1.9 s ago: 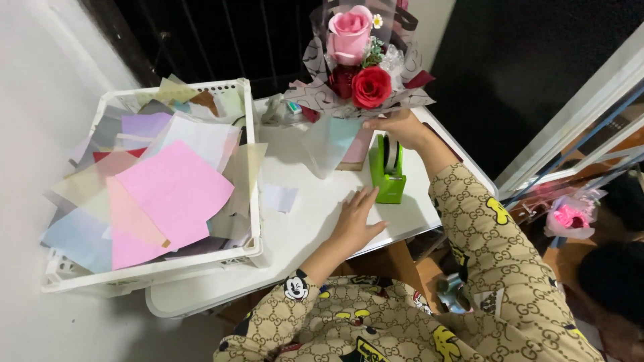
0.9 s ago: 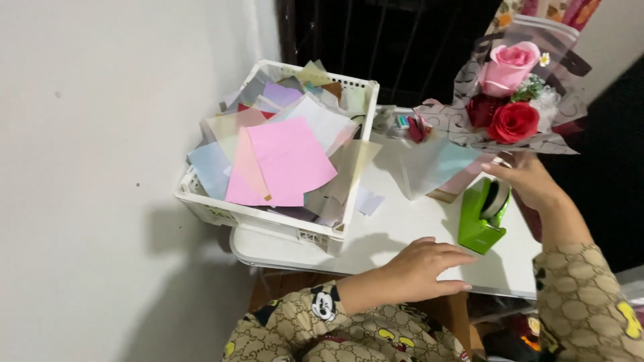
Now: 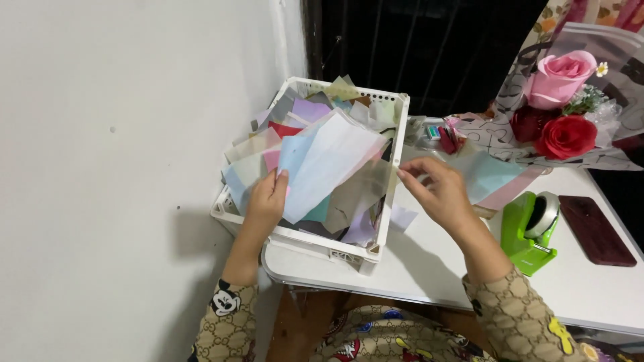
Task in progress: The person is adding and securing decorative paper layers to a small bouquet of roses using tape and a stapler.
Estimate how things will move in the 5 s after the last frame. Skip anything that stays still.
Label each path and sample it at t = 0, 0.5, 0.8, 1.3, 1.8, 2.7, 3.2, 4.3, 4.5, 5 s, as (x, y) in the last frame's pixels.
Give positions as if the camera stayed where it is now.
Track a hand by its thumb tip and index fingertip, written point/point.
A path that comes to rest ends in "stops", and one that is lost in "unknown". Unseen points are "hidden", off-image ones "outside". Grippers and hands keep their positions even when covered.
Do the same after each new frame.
white wrapping paper sheet: (334, 161) (319, 162) (337, 156) (415, 70) (545, 250) (555, 186) (543, 188) (565, 251) (561, 249) (551, 240)
bunch of pink and pastel paper sheets: (290, 163) (268, 150) (292, 161) (313, 181) (317, 188) stops
left hand: (282, 172)/(292, 187) (259, 166)/(271, 173) (275, 171)/(285, 186) (328, 205)/(309, 181) outside/(490, 339) (523, 193)/(509, 175) (503, 180)/(493, 171) (509, 250)/(524, 236) (514, 215)/(532, 213) (526, 186)/(532, 178)
right hand: (397, 175)/(401, 167) (353, 148)/(362, 122) (370, 119)/(369, 109) (473, 32)/(475, 28) outside (556, 195)/(564, 188) (563, 198)/(576, 192) (592, 271)/(604, 260) (610, 236)/(620, 224) (597, 216)/(602, 184)

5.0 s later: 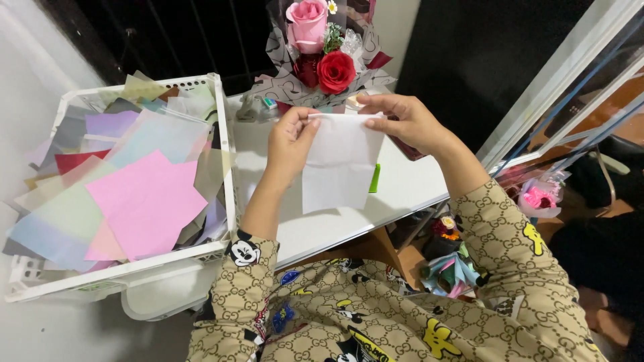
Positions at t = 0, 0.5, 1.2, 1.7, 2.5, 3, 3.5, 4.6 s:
white wrapping paper sheet: (340, 159) (349, 188) (363, 195) (362, 183) (360, 170) (354, 193) (360, 204) (377, 172)
left hand: (316, 122)/(318, 114) (323, 150)/(319, 128) (355, 169)/(348, 145) (335, 161)/(334, 148) (330, 188)/(325, 164) (337, 160)/(333, 150) (341, 172)/(338, 165) (316, 128)/(286, 115)
right hand: (363, 126)/(358, 100) (366, 169)/(357, 158) (352, 161)/(345, 148) (354, 155)/(353, 147) (358, 141)/(363, 129) (349, 170)/(352, 135) (356, 173)/(356, 156) (375, 133)/(374, 130)

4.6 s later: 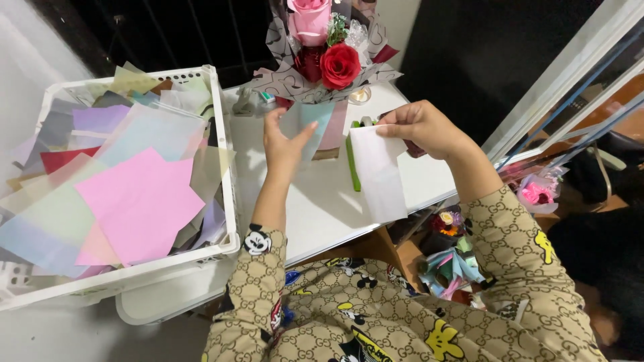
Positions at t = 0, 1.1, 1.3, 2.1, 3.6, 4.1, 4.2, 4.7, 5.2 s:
wrapped rose bouquet: (324, 70) (332, 88) (328, 104) (318, 111) (399, 138) (416, 156) (420, 157) (421, 178) (421, 183)
white wrapping paper sheet: (380, 173) (369, 194) (366, 201) (367, 212) (305, 220) (308, 198) (310, 196) (316, 203) (320, 192)
left hand: (317, 126)/(285, 112) (345, 148)/(303, 113) (344, 166)/(310, 134) (335, 170)/(309, 142) (366, 185)/(364, 168) (378, 179)/(386, 169) (381, 180)/(389, 171) (384, 196)/(393, 189) (387, 198)/(393, 192)
right hand: (378, 132)/(377, 129) (358, 141)/(360, 136) (359, 154)/(361, 147) (356, 155)/(363, 144) (366, 157)/(363, 163) (383, 174)/(373, 175) (385, 175)/(375, 176) (387, 193)/(370, 187) (388, 200)/(378, 205)

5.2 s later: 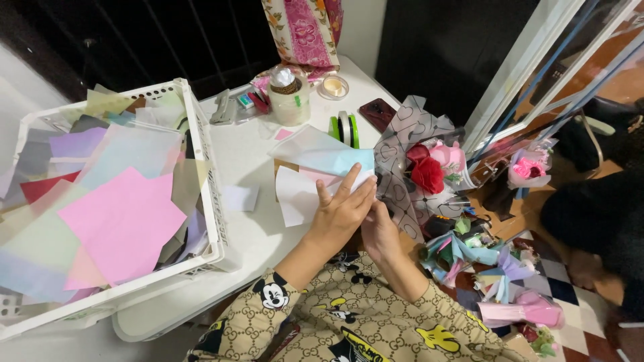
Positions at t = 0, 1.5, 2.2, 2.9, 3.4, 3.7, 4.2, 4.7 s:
wrapped rose bouquet: (402, 175) (393, 185) (395, 185) (399, 184) (394, 180) (392, 195) stops
white wrapping paper sheet: (304, 195) (305, 209) (303, 212) (308, 211) stops
left hand: (369, 193)/(375, 187) (361, 205)/(368, 196) (364, 203)/(368, 194) (363, 205)/(370, 196) (362, 204)/(368, 200) (363, 206)/(371, 200) (366, 201)/(368, 198) (373, 204)/(370, 198)
right hand: (372, 195)/(363, 202) (369, 200)/(359, 201) (366, 202)/(377, 212) (381, 287)/(377, 283) (404, 217)/(404, 210) (371, 164)/(371, 155) (359, 137)/(364, 136) (352, 148)/(364, 148)

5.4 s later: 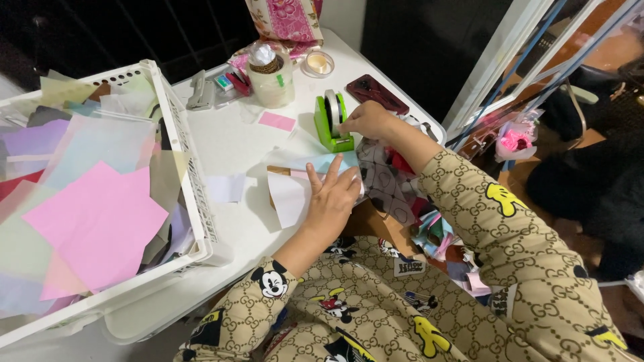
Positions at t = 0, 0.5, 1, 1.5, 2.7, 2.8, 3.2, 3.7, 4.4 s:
wrapped rose bouquet: (380, 177) (384, 158) (389, 168) stops
strip of clear tape: hidden (363, 168) (374, 203) (367, 208) (363, 202) stops
right hand: (337, 129)/(345, 127) (373, 168)/(380, 179) (383, 222)/(382, 224) (373, 223)/(373, 225) (358, 204)/(367, 225) (365, 211)/(372, 230) (371, 220)/(370, 226) (370, 223)/(370, 233) (370, 224)/(376, 239)

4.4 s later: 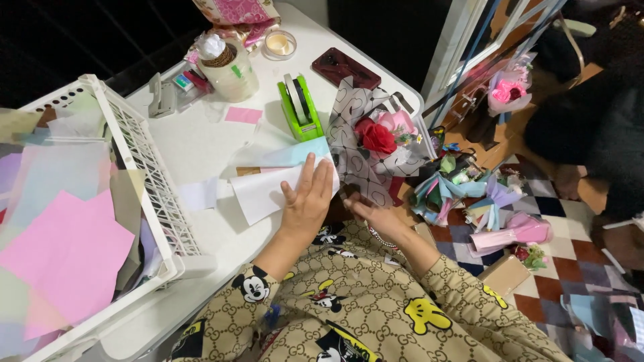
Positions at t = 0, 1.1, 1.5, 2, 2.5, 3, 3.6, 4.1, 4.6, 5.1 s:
wrapped rose bouquet: (362, 149) (362, 146) (363, 145) (364, 146) (366, 148) (366, 149) (362, 148) (363, 141) (366, 146) (371, 162)
white wrapping paper sheet: (274, 191) (271, 186) (271, 185) (273, 182) (274, 180) (272, 185) (273, 190) (302, 186) (307, 190) (312, 207)
left hand: (328, 182)/(329, 166) (320, 192)/(331, 165) (326, 184)/(335, 169) (329, 174)/(335, 171) (331, 184)/(336, 168) (330, 185)/(336, 171) (336, 205)/(340, 170) (286, 133)/(293, 128) (308, 138)/(311, 119) (309, 138)/(315, 128)
right hand: (353, 208)/(361, 222) (350, 206)/(350, 206) (349, 200)/(350, 203) (351, 201)/(353, 203) (348, 193)/(349, 192) (347, 188)/(347, 192) (337, 166)/(337, 182) (343, 159)/(350, 176) (343, 167)/(352, 179) (352, 183)/(358, 197)

